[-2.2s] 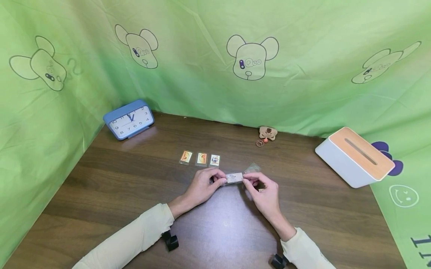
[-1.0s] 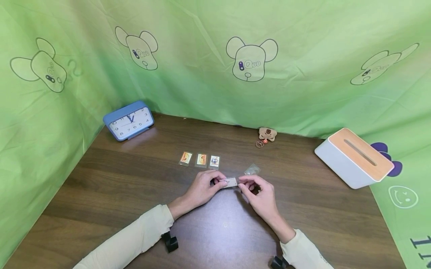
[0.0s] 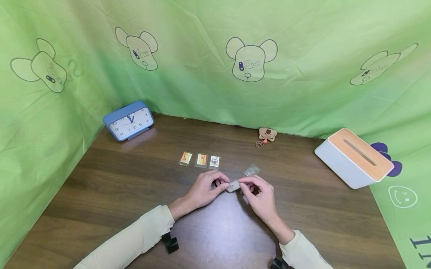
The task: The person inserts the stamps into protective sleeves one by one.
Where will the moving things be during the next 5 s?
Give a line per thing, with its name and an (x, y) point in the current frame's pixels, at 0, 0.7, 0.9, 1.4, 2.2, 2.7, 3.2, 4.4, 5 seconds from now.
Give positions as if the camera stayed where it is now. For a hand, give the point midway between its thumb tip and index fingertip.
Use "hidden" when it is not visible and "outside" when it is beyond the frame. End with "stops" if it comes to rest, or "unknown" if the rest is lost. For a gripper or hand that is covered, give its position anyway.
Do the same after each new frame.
white stamp in clear sleeve: (233, 186) (231, 187) (231, 184) (228, 174) (230, 166) (230, 166) (230, 167) hidden hidden
left hand: (233, 186) (232, 187) (230, 184) (228, 175) (229, 167) (231, 167) (233, 164) (260, 173) (256, 176)
right hand: (243, 185) (244, 185) (248, 184) (261, 186) (269, 193) stops

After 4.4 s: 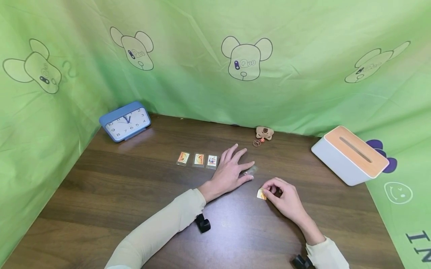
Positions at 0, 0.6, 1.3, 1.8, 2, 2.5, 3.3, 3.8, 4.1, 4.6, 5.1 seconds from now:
orange and yellow stamp: (261, 194) (261, 194) (260, 193) (260, 193) (257, 192) (252, 191) (252, 182) (248, 180) (247, 181) stops
clear plastic sleeve: (251, 171) (249, 174) (240, 177) (238, 175) (238, 176) (238, 180) (237, 181) (238, 181) (238, 181) (240, 181) (242, 183)
left hand: (257, 171) (254, 175) (246, 179) (240, 176) (238, 175) (238, 183) stops
right hand: (267, 192) (267, 192) (267, 192) (267, 192) (264, 193) (260, 193) (259, 186) (256, 184) (254, 185) stops

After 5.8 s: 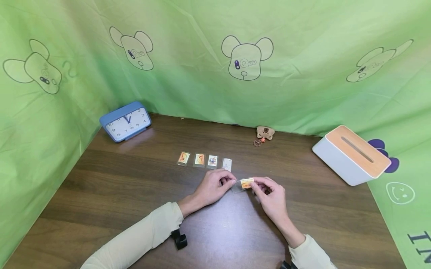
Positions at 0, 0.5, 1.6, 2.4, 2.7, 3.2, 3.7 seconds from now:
orange and yellow stamp: (246, 183) (244, 186) (241, 185) (240, 184) (241, 182) (243, 176) (243, 170)
clear plastic sleeve: (243, 183) (242, 186) (240, 185) (239, 185) (240, 183) (242, 178) (242, 171)
left hand: (239, 183) (240, 185) (238, 184) (239, 184) (239, 182) (233, 184) (231, 186)
right hand: (254, 184) (251, 185) (252, 187) (248, 186) (248, 183) (250, 175) (249, 167)

